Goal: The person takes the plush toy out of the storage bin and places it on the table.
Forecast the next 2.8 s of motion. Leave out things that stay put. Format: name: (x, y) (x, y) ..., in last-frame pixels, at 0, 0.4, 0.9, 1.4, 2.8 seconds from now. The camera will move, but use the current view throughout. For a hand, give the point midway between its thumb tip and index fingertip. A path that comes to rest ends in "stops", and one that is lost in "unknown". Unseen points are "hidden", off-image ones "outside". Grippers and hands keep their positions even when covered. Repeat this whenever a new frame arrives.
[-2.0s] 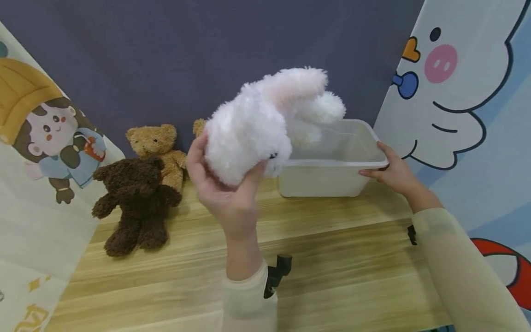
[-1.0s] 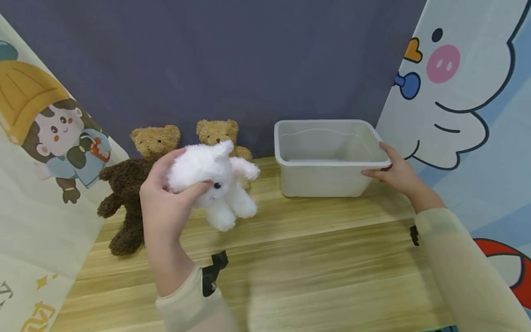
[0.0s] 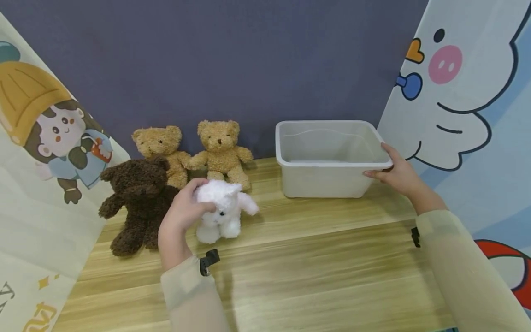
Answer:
white plush bear with pink shirt: (221, 208) (221, 201) (223, 195) (223, 188) (222, 187)
left hand: (214, 193) (213, 181) (217, 170) (212, 159) (208, 155)

